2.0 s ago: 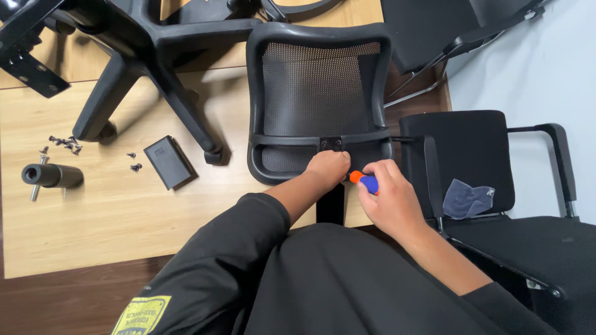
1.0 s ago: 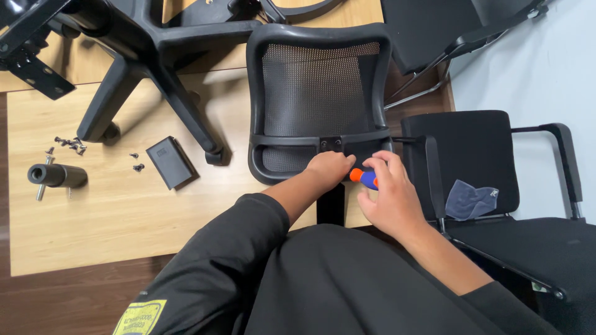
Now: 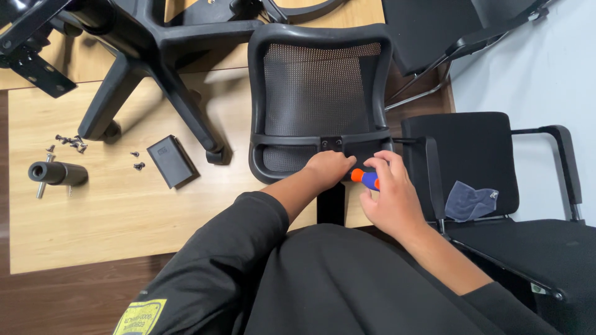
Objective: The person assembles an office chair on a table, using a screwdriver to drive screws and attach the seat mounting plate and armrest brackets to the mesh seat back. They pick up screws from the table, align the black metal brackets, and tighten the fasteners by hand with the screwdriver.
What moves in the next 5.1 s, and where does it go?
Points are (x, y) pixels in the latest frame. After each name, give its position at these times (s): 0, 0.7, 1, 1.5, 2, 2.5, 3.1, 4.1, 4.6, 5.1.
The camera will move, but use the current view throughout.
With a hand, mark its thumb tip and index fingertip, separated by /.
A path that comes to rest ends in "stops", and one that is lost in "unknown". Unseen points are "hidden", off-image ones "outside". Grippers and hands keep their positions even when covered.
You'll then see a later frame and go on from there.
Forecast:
orange and blue screwdriver: (362, 177) (362, 179) (374, 172) (369, 174) (360, 181) (364, 184) (367, 178) (369, 178) (373, 174) (377, 175)
L-shaped black metal backrest bracket: (331, 205) (331, 205) (331, 205) (331, 205) (331, 205) (331, 205) (344, 202) (357, 204) (329, 201) (199, 263)
black mesh seat back: (320, 100) (320, 100) (320, 100) (320, 100) (320, 100) (320, 100) (339, 106) (343, 106) (342, 107) (339, 110)
small black screw: hidden hidden hidden hidden (116, 178) (131, 169) stops
left hand: (340, 170)/(344, 164) (339, 174)/(338, 166) (337, 169)/(338, 159) (201, 153)/(199, 147) (123, 177)/(118, 178) (174, 176)/(176, 183) (346, 204)/(341, 207) (344, 191)/(341, 204) (324, 196)/(319, 194) (156, 224)/(172, 231)
right hand: (367, 189)/(369, 165) (365, 188)/(368, 174) (379, 180)/(385, 169) (379, 164)/(388, 154) (372, 159)/(372, 153) (365, 139)/(363, 156) (364, 136)/(369, 149) (361, 136)/(365, 148) (365, 133)/(367, 145) (367, 135)/(371, 146)

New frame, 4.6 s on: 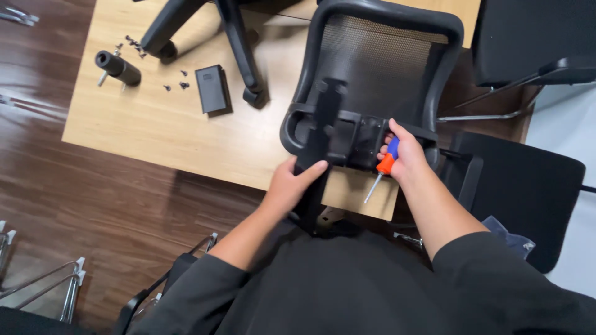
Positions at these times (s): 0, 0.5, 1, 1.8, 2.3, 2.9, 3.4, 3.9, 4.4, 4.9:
orange and blue screwdriver: (386, 164) (391, 167) (401, 177) (226, 135) (240, 143) (239, 130) (228, 98) (189, 83) (210, 78) (178, 52)
L-shaped black metal backrest bracket: (315, 163) (177, 183) (141, 156) (119, 142) (154, 152) (149, 139) (92, 99) stops
black mesh seat back: (374, 84) (372, 88) (375, 94) (350, 85) stops
left hand: (321, 164)/(320, 163) (165, 143)/(178, 154) (149, 136)/(161, 149) (154, 129)/(167, 139) (178, 147)/(185, 153) (170, 136)/(178, 157) (131, 4)/outside (167, 13)/outside (147, 15)/outside outside
right hand: (392, 119)/(389, 132) (394, 122)/(394, 136) (407, 133)/(407, 149) (213, 142)/(215, 123) (227, 151)/(234, 139) (227, 139)/(235, 126) (218, 107)/(225, 96) (185, 62)/(196, 64) (210, 57)/(216, 56) (184, 24)/(191, 30)

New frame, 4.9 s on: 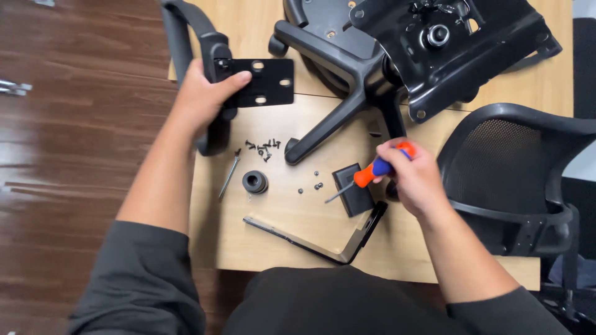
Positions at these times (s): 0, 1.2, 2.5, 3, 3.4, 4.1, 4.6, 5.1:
orange and blue screwdriver: (368, 174) (550, 244) (475, 231) (472, 260) (474, 265) (488, 310) (491, 318) (490, 327)
black loop armrest with mounting plate: (212, 74) (407, 232) (386, 232) (342, 230) (339, 234) (338, 230) (341, 232) (344, 237)
left hand: (246, 76)/(221, 63) (405, 214)/(391, 183) (408, 224)/(376, 201) (368, 221)/(337, 205) (363, 226)/(338, 207) (361, 225)/(341, 200) (363, 225)/(348, 202) (363, 226)/(350, 203)
right hand: (381, 148)/(379, 150) (595, 239)/(586, 224) (495, 235)/(483, 248) (500, 257)/(497, 248) (500, 267)/(508, 247) (504, 319)/(522, 290) (503, 329)/(527, 302) outside/(518, 305)

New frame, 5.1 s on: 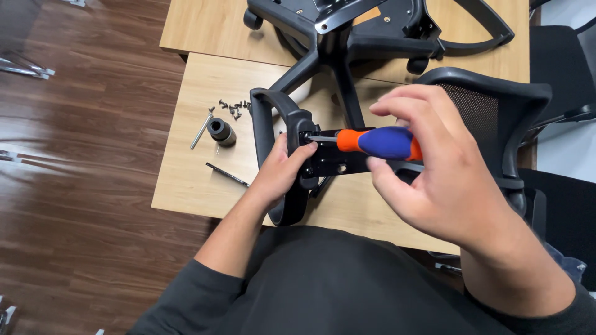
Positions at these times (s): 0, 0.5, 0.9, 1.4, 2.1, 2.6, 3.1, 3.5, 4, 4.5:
orange and blue screwdriver: (363, 141) (365, 138) (366, 140) (363, 137) (369, 156) (367, 153) (340, 169) (346, 163) (345, 158) (340, 167)
left hand: (312, 144)/(309, 133) (312, 145)/(310, 136) (312, 145)/(311, 136) (312, 144)/(312, 136) (300, 136)/(302, 134) stops
right hand: (377, 158)/(377, 108) (380, 157)/(385, 106) (379, 145)/(385, 112) (384, 151)/(387, 122) (389, 164)/(395, 138) (387, 157)/(396, 135) (347, 197)/(338, 173) (353, 170)/(354, 135) (344, 173)/(355, 133) (360, 189)/(346, 144)

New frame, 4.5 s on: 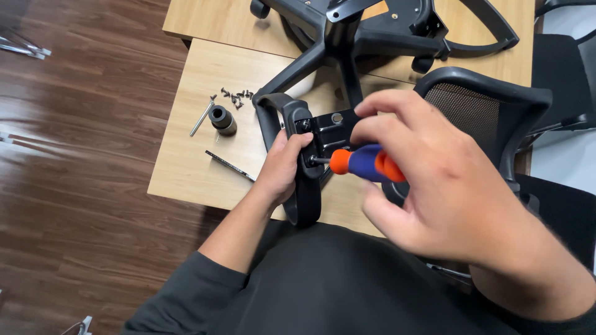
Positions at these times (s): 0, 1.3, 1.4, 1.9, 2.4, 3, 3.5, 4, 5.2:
orange and blue screwdriver: (354, 162) (362, 158) (364, 157) (363, 157) (363, 155) (364, 153) (365, 155) (452, 113) (387, 174)
left hand: (306, 134)/(310, 129) (308, 135)/(311, 130) (308, 135)/(310, 131) (309, 135)/(312, 130) (311, 134)/(313, 132) (310, 135)/(313, 131) (311, 135)/(313, 132) (304, 132)/(308, 132) (287, 107)/(326, 115)
right hand: (372, 186)/(362, 139) (380, 181)/(370, 142) (362, 176)/(373, 137) (375, 174)/(375, 129) (382, 177)/(370, 136) (367, 169)/(373, 132) (381, 170)/(377, 142) (506, 99)/(512, 80) (378, 119)/(367, 127)

